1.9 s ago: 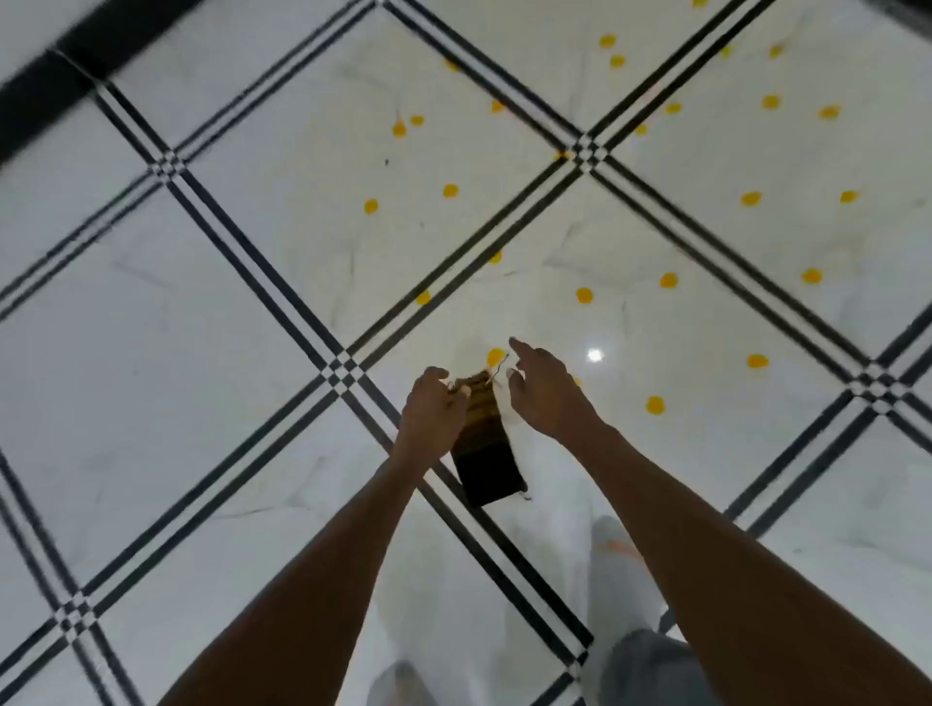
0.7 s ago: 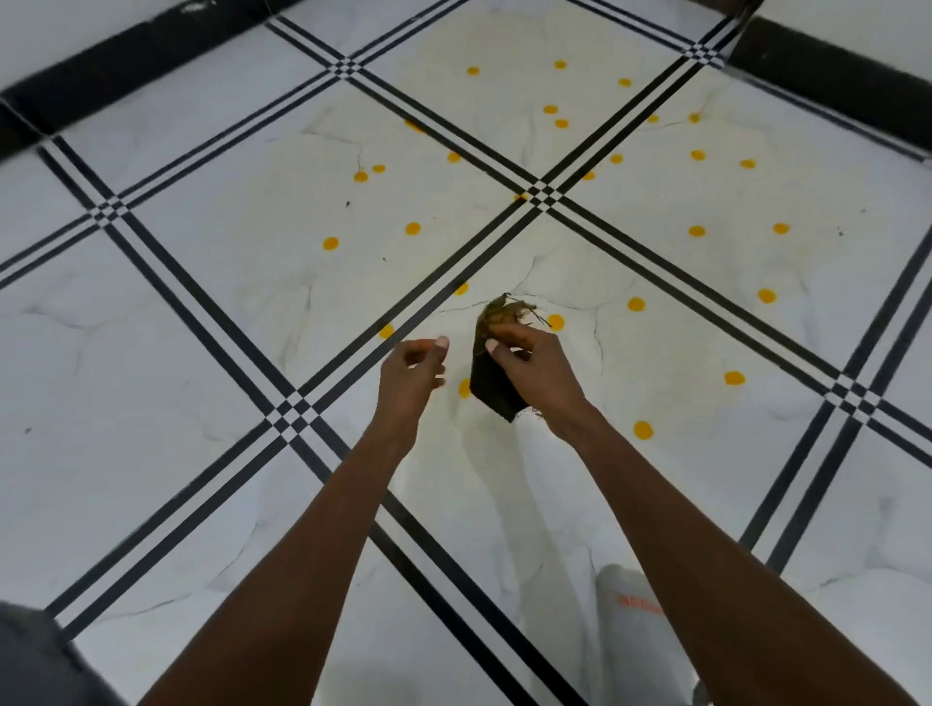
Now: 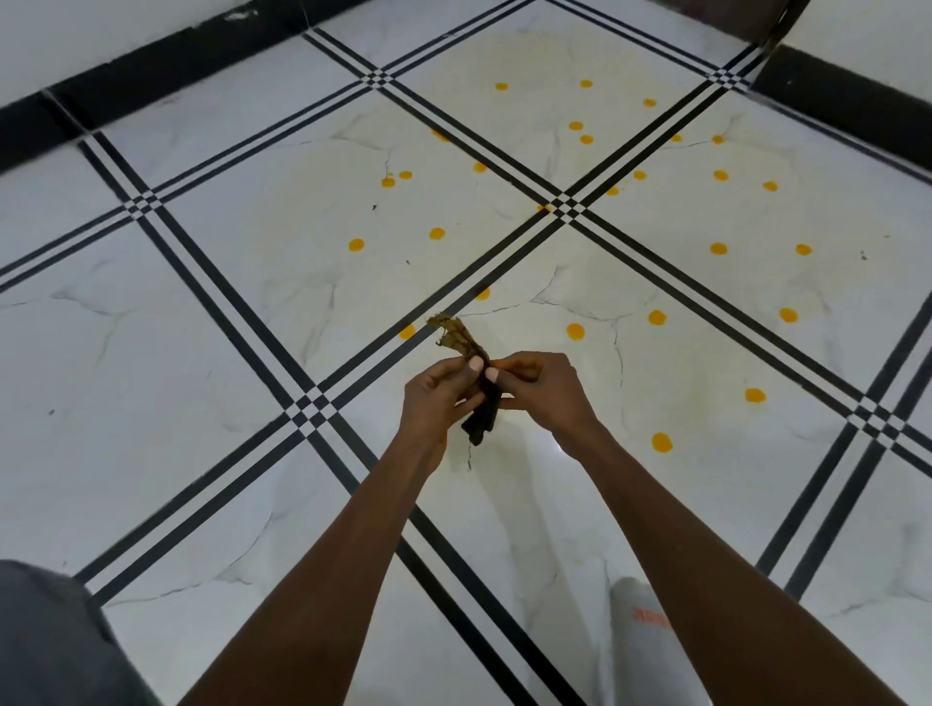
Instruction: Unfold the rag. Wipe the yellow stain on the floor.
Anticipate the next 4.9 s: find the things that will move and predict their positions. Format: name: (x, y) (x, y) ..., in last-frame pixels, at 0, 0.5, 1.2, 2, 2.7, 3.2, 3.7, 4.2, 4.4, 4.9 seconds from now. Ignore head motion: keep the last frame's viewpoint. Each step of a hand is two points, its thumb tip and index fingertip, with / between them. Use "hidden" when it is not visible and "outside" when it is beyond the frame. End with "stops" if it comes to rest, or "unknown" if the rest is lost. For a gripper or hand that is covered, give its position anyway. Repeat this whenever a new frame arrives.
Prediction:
brown and yellow plaid rag: (479, 381) (479, 393) (500, 376) (631, 401) (586, 421) (590, 419) (592, 358) (567, 330) (472, 313) (412, 324)
left hand: (477, 363)/(481, 360) (479, 355)/(480, 355) (441, 350)/(451, 345) (504, 386)/(497, 369) (465, 391)/(470, 386) (545, 394)/(547, 380) (435, 383)/(431, 362) (413, 380)/(396, 358) (409, 379)/(399, 357) (373, 358)/(357, 340)
right hand: (490, 374)/(492, 371) (492, 371)/(487, 369) (561, 344)/(548, 350) (584, 399)/(576, 377) (578, 413)/(591, 397) (597, 435)/(606, 432) (563, 351)/(577, 317) (539, 327)/(548, 294) (452, 312)/(451, 285) (385, 333)/(377, 305)

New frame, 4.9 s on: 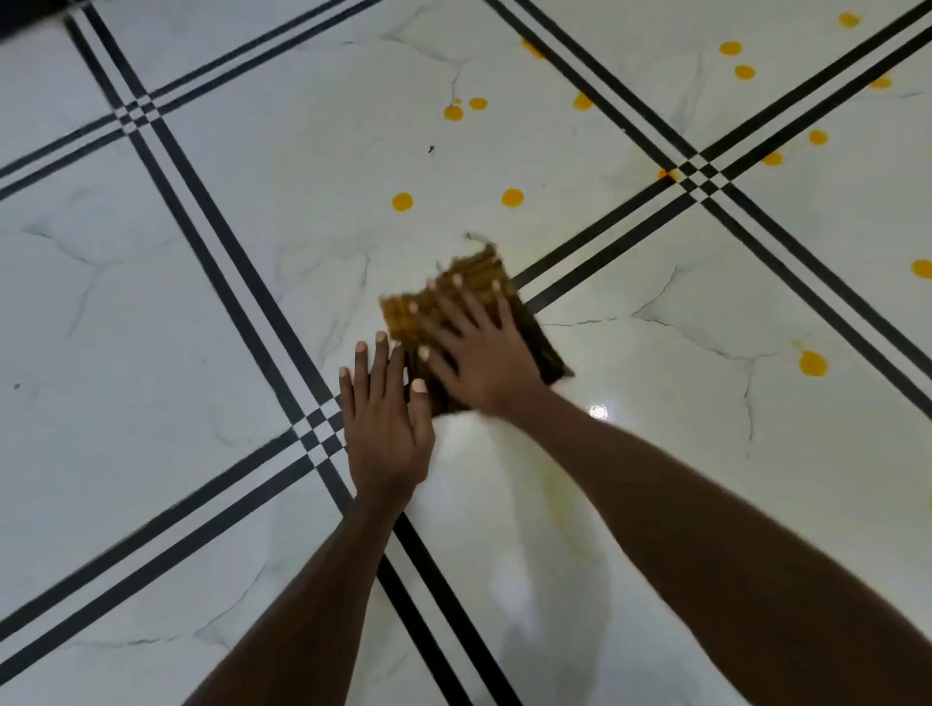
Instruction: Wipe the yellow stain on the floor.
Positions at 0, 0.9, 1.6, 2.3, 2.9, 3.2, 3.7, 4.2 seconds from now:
brown and yellow plaid rag: (466, 332) (644, 411) (753, 463) (757, 483) (766, 468) (700, 321) (732, 413) outside
left hand: (410, 379)/(391, 344) (520, 426)/(526, 378) (691, 419)/(694, 372) (646, 366)/(650, 322) (641, 362)/(625, 329) (643, 355)/(631, 330) (730, 369)/(718, 361) (904, 306)/(905, 286)
right hand: (429, 342)/(421, 298) (598, 397)/(618, 348) (716, 457)/(726, 409) (734, 502)/(727, 438) (749, 492)/(737, 426) (668, 323)/(678, 283) (765, 408)/(777, 340) outside

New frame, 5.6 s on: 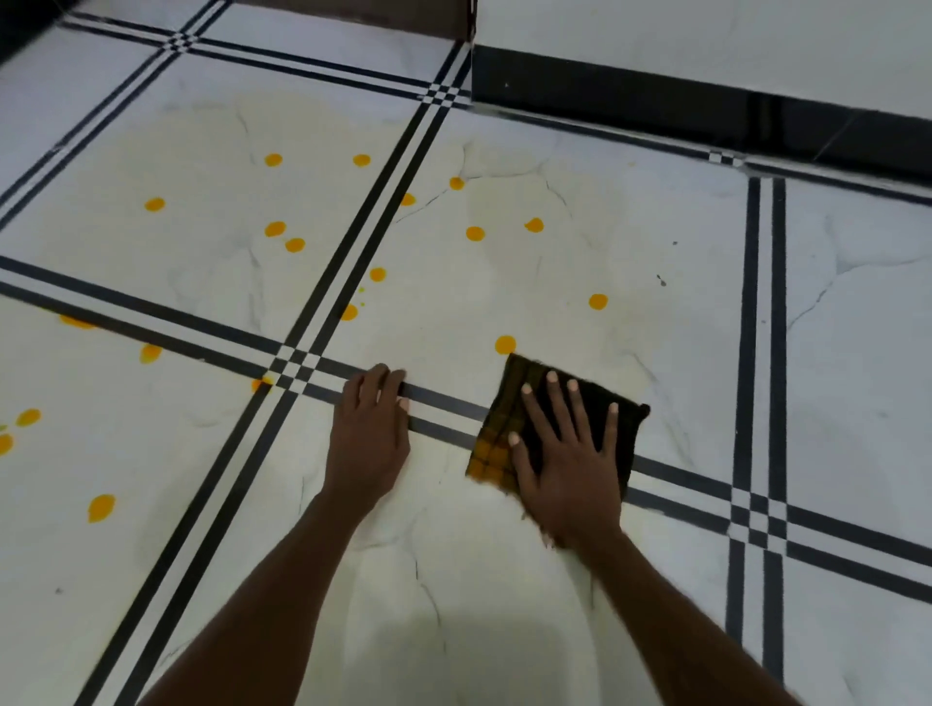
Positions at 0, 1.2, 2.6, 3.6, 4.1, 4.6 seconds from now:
brown and yellow plaid rag: (559, 440) (521, 252) (458, 199) (452, 271) (375, 335) (387, 368)
left hand: (396, 402)/(394, 380) (400, 396)/(397, 356) (404, 358)/(397, 329) (340, 411)/(334, 375) (260, 453)/(245, 443) (254, 448)/(225, 435)
right hand: (520, 433)/(531, 385) (490, 246)/(498, 220) (430, 193)/(424, 168) (427, 279)/(411, 246) (355, 350)/(329, 325) (372, 388)/(339, 359)

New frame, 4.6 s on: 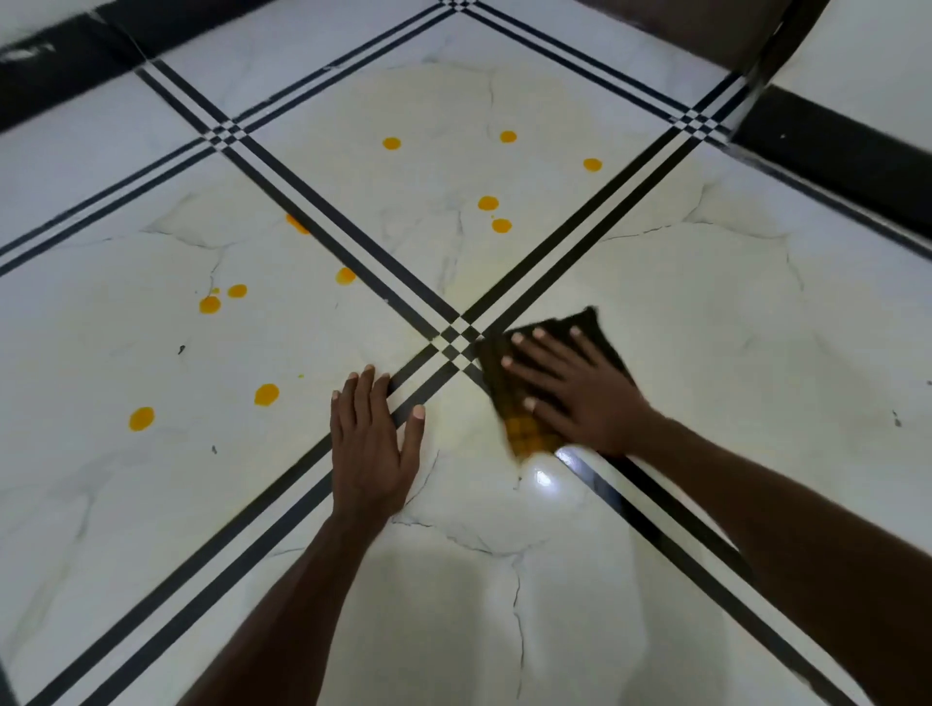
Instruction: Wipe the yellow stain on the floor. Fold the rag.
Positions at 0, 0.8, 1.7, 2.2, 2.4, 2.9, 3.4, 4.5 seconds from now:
brown and yellow plaid rag: (553, 384) (573, 436) (655, 303) (687, 320) (689, 316) (670, 317) (659, 352) (675, 303)
left hand: (412, 407)/(384, 379) (569, 385)/(536, 370) (632, 211)/(600, 176) (709, 314)/(682, 305) (670, 267)/(661, 271) (791, 204)/(777, 211) (592, 278)/(574, 291) (640, 220)/(605, 194)
right hand: (530, 396)/(510, 355) (628, 378)/(625, 349) (701, 280)/(693, 261) (730, 288)/(718, 279) (739, 322)/(741, 307) (687, 312)/(686, 272) (679, 299)/(665, 301) (734, 294)/(741, 253)

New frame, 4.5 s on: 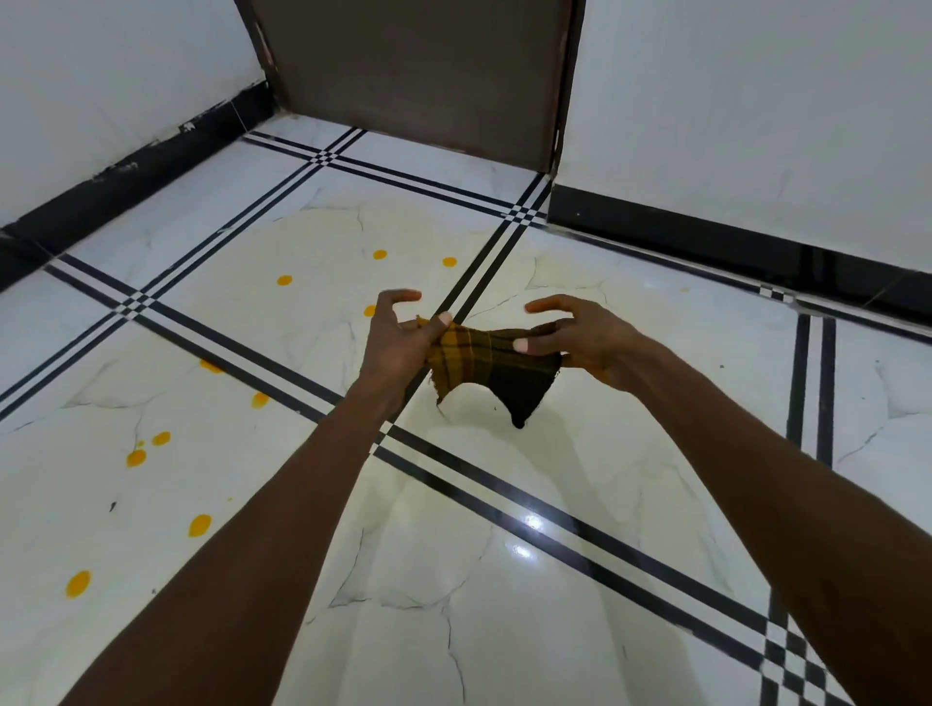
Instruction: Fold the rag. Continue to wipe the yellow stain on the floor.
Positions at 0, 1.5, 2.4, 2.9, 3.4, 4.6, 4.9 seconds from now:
brown and yellow plaid rag: (492, 364) (311, 235) hidden outside (131, 565) (101, 512) (199, 456)
left hand: (447, 315)/(424, 301) (139, 142)/(197, 205) unknown
right hand: (522, 349)/(528, 318) (410, 151)/(358, 170) unknown

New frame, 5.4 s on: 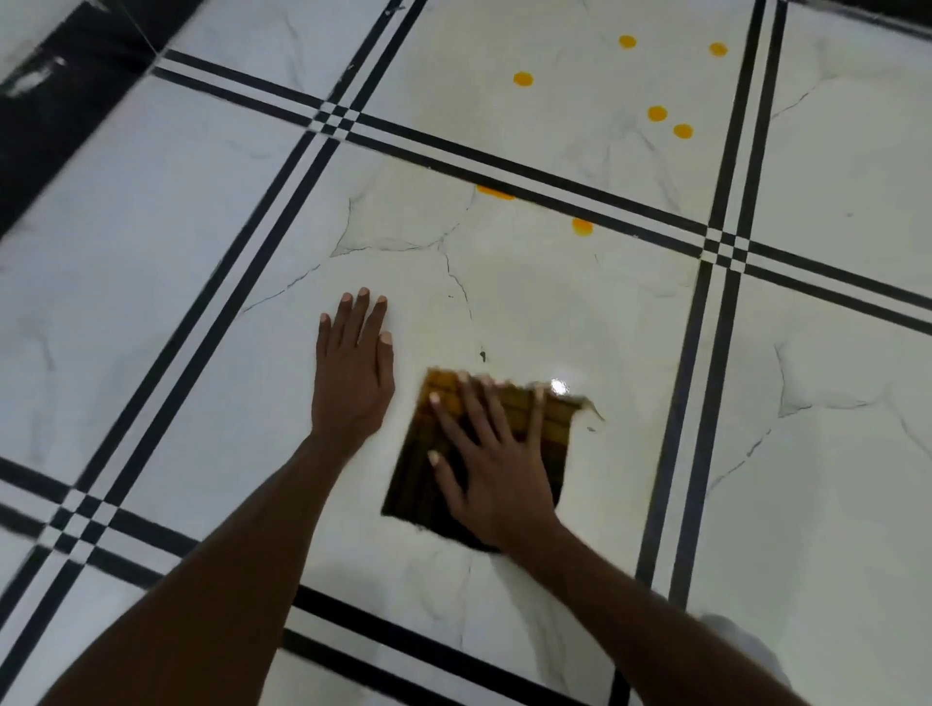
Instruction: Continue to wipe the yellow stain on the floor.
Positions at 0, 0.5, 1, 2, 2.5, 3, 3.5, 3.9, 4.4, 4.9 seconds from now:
brown and yellow plaid rag: (484, 457) (403, 270) (447, 240) (546, 270) (568, 310) (471, 188) (466, 158) (558, 185) (527, 261) (566, 168)
left hand: (380, 336)/(378, 299) (300, 333)/(289, 297) (301, 331)/(290, 297) (304, 331)/(289, 298) (377, 276)/(362, 249) (391, 246)/(374, 211) (390, 247)/(376, 210) (390, 248)/(375, 212) (479, 226)/(459, 226) (554, 127)/(541, 105)
right hand: (433, 458)/(435, 399) (366, 274)/(361, 247) (407, 235)/(412, 207) (510, 274)/(502, 236) (539, 306)/(527, 265) (440, 182)/(436, 151) (431, 153)/(429, 128) (530, 184)/(520, 154) (531, 227)/(520, 199) (594, 140)/(600, 139)

